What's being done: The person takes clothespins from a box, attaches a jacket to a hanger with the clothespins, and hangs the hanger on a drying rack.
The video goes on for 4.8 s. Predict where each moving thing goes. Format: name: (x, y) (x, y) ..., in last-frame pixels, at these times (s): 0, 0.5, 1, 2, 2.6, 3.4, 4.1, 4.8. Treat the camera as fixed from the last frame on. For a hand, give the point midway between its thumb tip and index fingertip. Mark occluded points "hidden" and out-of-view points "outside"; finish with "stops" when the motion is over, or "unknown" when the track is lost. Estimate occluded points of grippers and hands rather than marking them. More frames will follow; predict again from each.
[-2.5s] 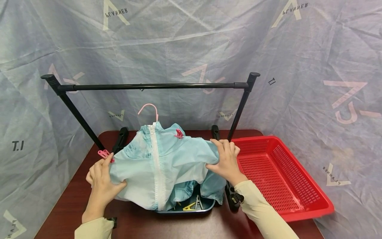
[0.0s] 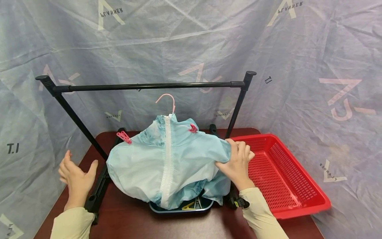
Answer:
light blue jacket clipped to a pink hanger: (171, 161) (174, 159) (177, 158) (184, 154) (187, 152) (188, 153) (190, 150) (193, 148)
left hand: (82, 156) (78, 148) (80, 141) (83, 134) (84, 134) (78, 137) stops
right hand: (222, 149) (226, 148) (230, 148) (241, 146) (245, 145) (246, 145) (249, 143) (251, 141)

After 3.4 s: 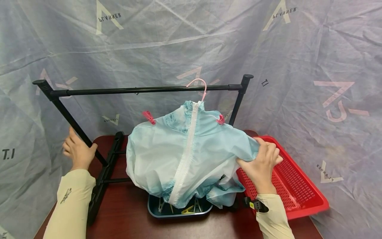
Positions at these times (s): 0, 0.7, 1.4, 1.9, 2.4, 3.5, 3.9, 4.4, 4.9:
light blue jacket clipped to a pink hanger: (190, 153) (193, 150) (196, 148) stops

